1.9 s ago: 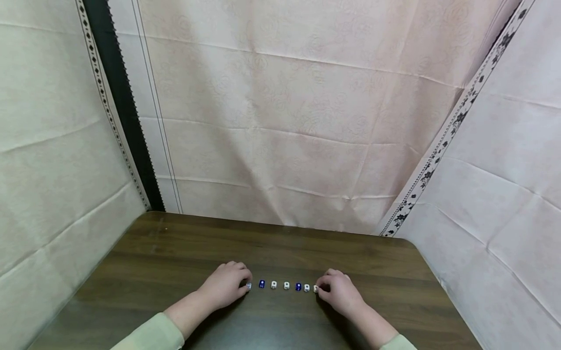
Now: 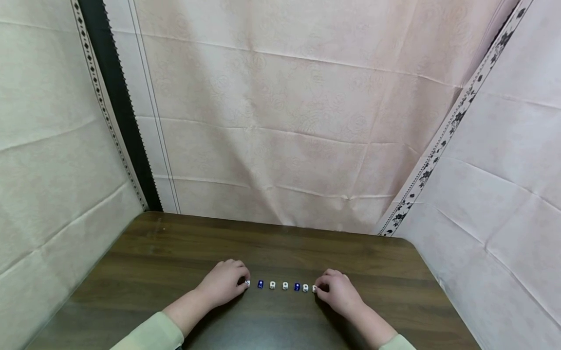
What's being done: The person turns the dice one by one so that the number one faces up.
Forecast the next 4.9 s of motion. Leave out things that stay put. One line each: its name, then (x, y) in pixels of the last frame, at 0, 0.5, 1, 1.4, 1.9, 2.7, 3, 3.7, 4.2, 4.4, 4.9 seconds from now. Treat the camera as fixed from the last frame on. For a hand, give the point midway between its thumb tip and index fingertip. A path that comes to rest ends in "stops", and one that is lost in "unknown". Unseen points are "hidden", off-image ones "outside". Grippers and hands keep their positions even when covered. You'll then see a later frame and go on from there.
left hand: (246, 285) (246, 285) (247, 284) (247, 283) (248, 279) (234, 283) (235, 286) (234, 288) (236, 285) (237, 282) (236, 280)

